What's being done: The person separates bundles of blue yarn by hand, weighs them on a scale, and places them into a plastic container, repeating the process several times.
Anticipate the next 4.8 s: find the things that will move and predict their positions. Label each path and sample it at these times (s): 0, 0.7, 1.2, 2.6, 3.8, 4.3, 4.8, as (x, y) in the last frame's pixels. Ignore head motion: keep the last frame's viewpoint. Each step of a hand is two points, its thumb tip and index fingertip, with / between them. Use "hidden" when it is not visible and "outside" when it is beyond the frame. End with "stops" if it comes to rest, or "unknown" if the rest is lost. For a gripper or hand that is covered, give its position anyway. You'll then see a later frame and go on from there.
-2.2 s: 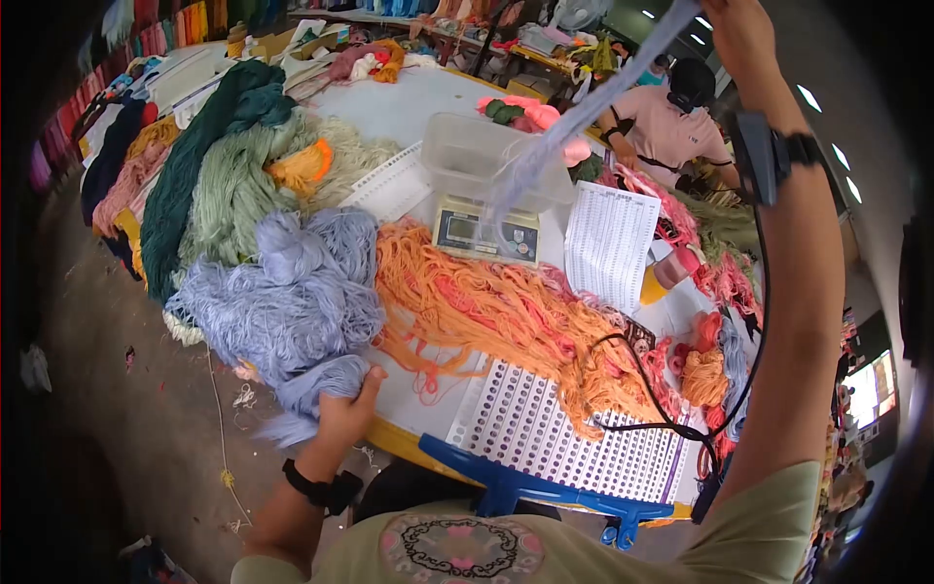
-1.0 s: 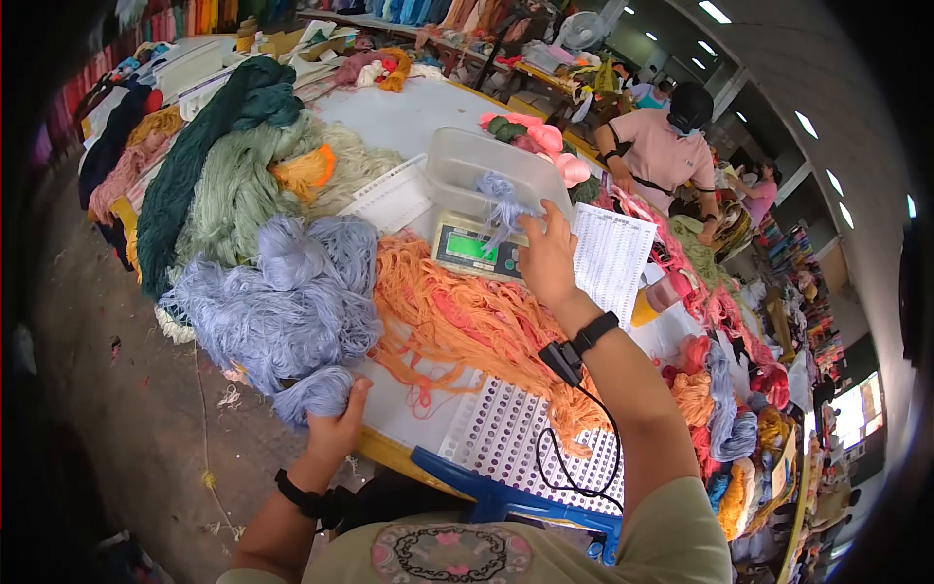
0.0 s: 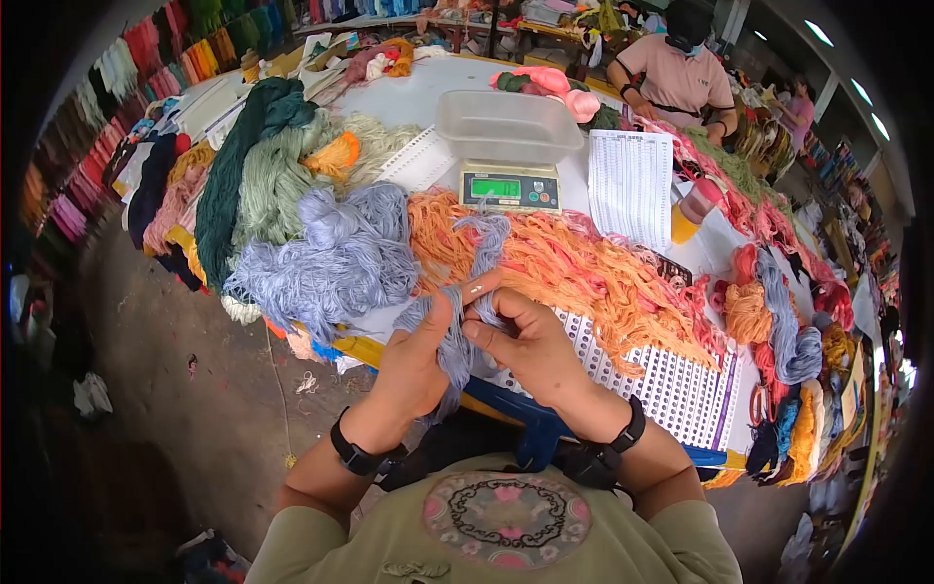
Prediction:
thick light blue yarn hank: (447, 339) (442, 352) (444, 345) (296, 350) (229, 369) (384, 329) (377, 330)
thin light blue yarn hank: (485, 255) (488, 269) (483, 263) (522, 320) (677, 249) (552, 32) (516, 143)
left hand: (435, 289)/(489, 282) (440, 297)/(472, 306) (417, 285)/(479, 303) (166, 304)/(173, 296) (213, 310)/(225, 305) (424, 314)/(430, 321) (425, 315)/(429, 320)
right hand: (467, 331)/(470, 323) (540, 283)/(529, 284) (490, 343)/(489, 340) (657, 276)/(655, 283) (747, 144)/(734, 152) outside (541, 187)/(537, 166)

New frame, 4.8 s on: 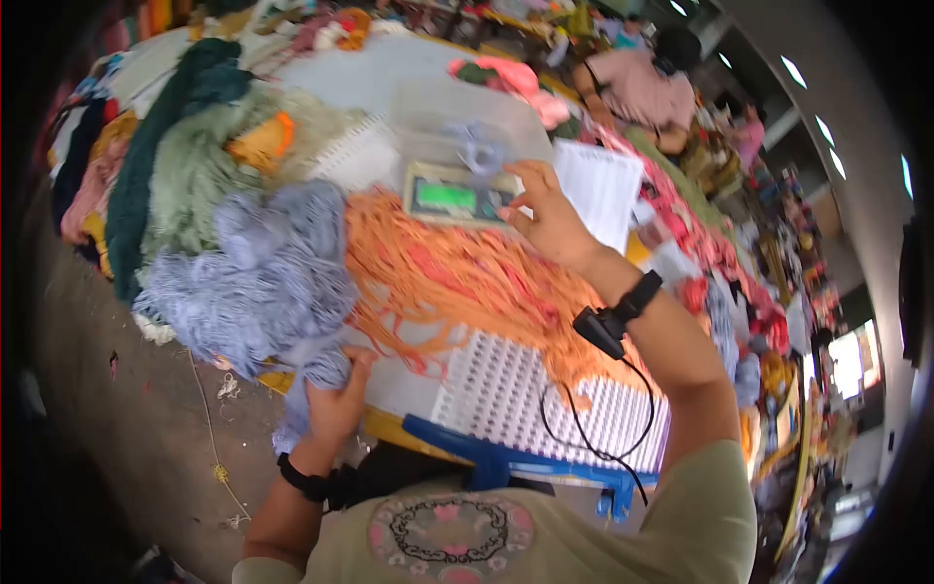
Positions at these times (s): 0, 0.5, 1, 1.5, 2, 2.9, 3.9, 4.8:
thick light blue yarn hank: (312, 374) (333, 377) (335, 382) (325, 387) (386, 388) (415, 407) (386, 418) (422, 422)
thin light blue yarn hank: (479, 150) (479, 150) (479, 150) (483, 153) (453, 278) (453, 277) (444, 291) (463, 294)
left hand: (368, 358)/(371, 362) (380, 363)/(382, 364) (388, 371)/(388, 369) (374, 370)/(378, 371) (462, 381)/(470, 368) (380, 338)/(448, 338) (370, 346)/(422, 373) (385, 345)/(453, 354)
right hand: (511, 211)/(509, 185) (568, 389)/(567, 375) (545, 237)/(551, 201) (474, 213)/(476, 199) (482, 384)/(470, 373) (504, 349)/(496, 352) (537, 299)/(524, 299) (504, 395)/(483, 378)

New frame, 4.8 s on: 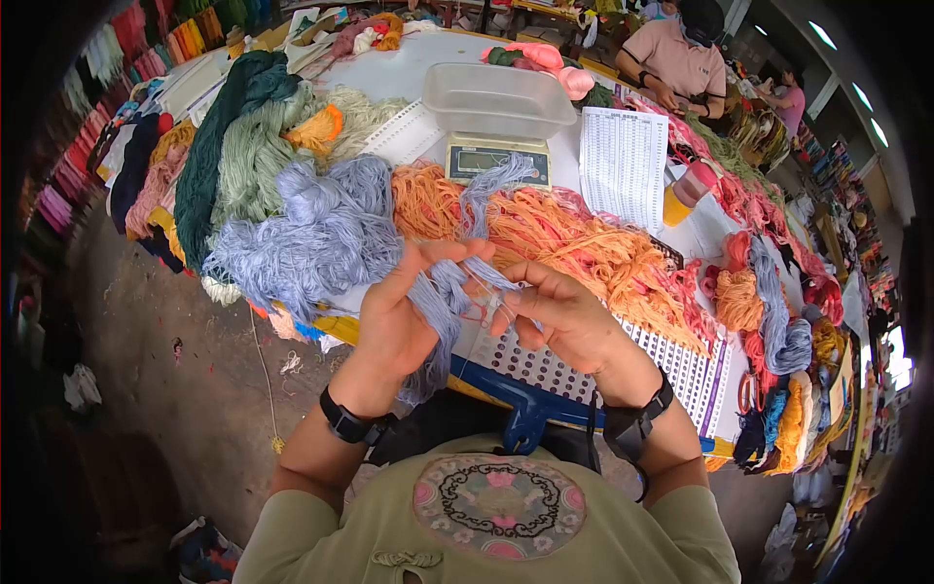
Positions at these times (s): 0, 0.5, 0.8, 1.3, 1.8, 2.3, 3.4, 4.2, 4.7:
thick light blue yarn hank: (435, 314) (429, 298) (401, 290) (369, 311) (396, 327) (434, 326) (431, 322) (421, 328) (250, 348)
thin light blue yarn hank: (479, 216) (477, 222) (476, 238) (478, 247) (467, 244) (468, 221) (478, 214) (473, 225) (553, 304)
left hand: (404, 244)/(461, 252) (495, 311)/(489, 264) (462, 291)/(455, 251) (343, 249)/(361, 237) (359, 275)/(408, 248) (399, 265)/(469, 250) (422, 266)/(451, 252) (427, 299)/(449, 281) (81, 306)/(86, 285)
right hand: (510, 292)/(495, 284) (506, 299)/(501, 274) (517, 297)/(510, 272) (545, 270)/(530, 261) (528, 249)/(511, 243) (504, 292)/(497, 278) (465, 298)/(468, 300) (495, 278)/(490, 286) (713, 274)/(715, 281)

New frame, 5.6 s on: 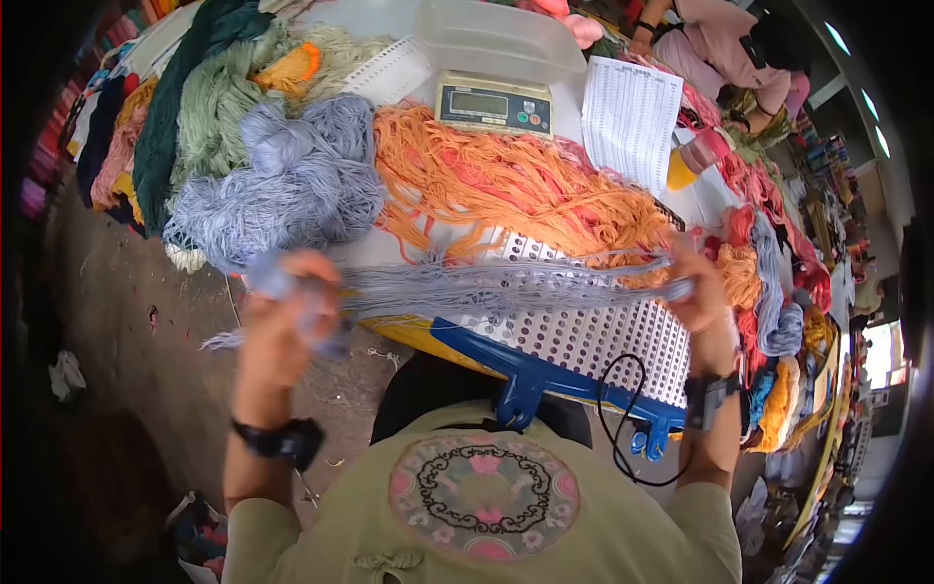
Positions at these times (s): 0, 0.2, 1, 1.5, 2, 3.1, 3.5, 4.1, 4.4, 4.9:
thick light blue yarn hank: (292, 299) (396, 289) (413, 301) (224, 323) (155, 343) (345, 277) (340, 288) (343, 282) (330, 278) (414, 241)
thin light blue yarn hank: (533, 285) (555, 280) (521, 272) (614, 271) (711, 308) (539, 8) (523, 51) (522, 49) (504, 62) (454, 166)
left hand: (296, 292)/(310, 255) (479, 313)/(477, 299) (434, 327)/(426, 333) (109, 290)/(131, 283) (66, 343)/(73, 347) (400, 263)/(398, 268) (403, 268)/(400, 268) (399, 266)/(398, 267) (395, 263)/(397, 264) (482, 236)/(497, 222)
right hand: (679, 247)/(670, 233) (532, 296)/(530, 287) (550, 247)/(556, 238) (745, 235)/(732, 242) (786, 300)/(783, 306) outside (546, 96)/(553, 69) (532, 94)/(532, 69) (498, 120)/(491, 119) (509, 255)/(491, 243)

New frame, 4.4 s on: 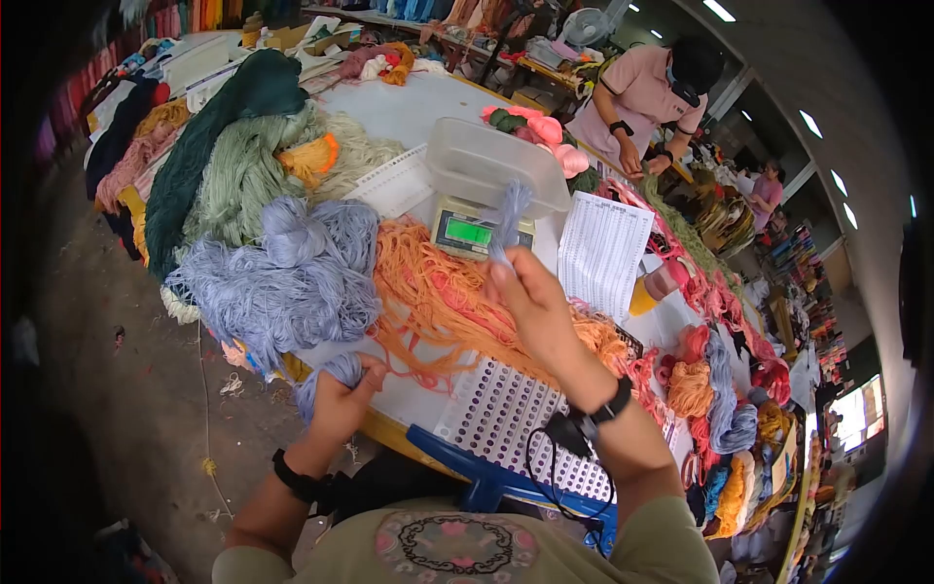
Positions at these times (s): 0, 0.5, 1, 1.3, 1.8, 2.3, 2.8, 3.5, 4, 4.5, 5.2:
thick light blue yarn hank: (330, 377) (422, 370) (428, 373) (434, 374) (438, 380) (440, 413) (437, 408) (453, 418) (449, 414) (446, 414) (200, 381)
thin light blue yarn hank: (509, 222) (465, 320) (467, 325) (470, 327) (473, 328) (471, 330) (477, 317) (488, 317) (485, 317) (485, 320) (545, 411)
left hand: (389, 375)/(390, 376) (477, 374)/(487, 361) (487, 384)/(490, 370) (484, 384)/(486, 379) (495, 393)/(500, 384) (416, 344)/(466, 386) (407, 339)/(479, 348) (464, 367)/(483, 356) (468, 384)/(478, 355) (465, 389)/(479, 354) (55, 292)/(62, 278)
right hand: (495, 271)/(489, 267) (495, 388)/(480, 377) (494, 391)/(483, 380) (495, 396)/(484, 391) (507, 390)/(494, 386) (570, 343)/(557, 347) (498, 380)/(499, 371) (476, 396)/(470, 391) (484, 389)/(476, 389) (495, 381)/(480, 383) (687, 376)/(686, 385)

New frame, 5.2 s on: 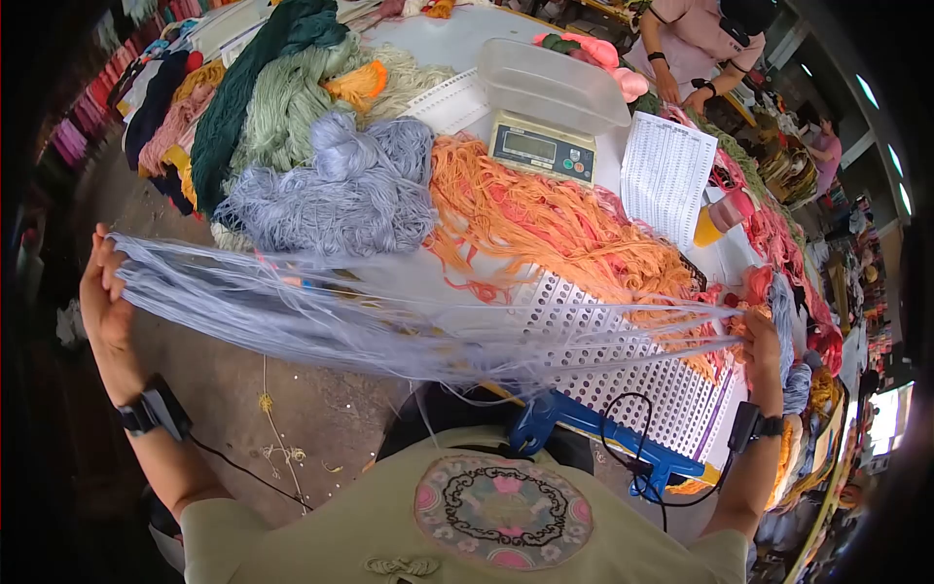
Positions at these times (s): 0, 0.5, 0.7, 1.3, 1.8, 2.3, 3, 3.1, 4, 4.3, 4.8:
thick light blue yarn hank: (248, 304) (178, 324) (175, 300) (382, 284) (369, 294) (378, 289) (373, 294) (418, 278) (473, 270) stops
thin light blue yarn hank: (606, 336) (696, 355) (708, 329) (657, 19) (565, 93) (570, 100) (527, 136) (525, 146) (527, 190) stops
left hand: (97, 241)/(103, 226) (89, 290)/(91, 280) (142, 250)/(155, 240) (443, 278)/(441, 287) (441, 278)/(442, 284) (439, 278)/(441, 284) (449, 262)/(469, 266) (479, 253)/(506, 256) (519, 254)/(526, 267) (527, 263)/(532, 266) (525, 262)/(531, 264)
right hand: (750, 313)/(749, 324) (792, 348)/(790, 357) (793, 278)/(791, 293) unknown

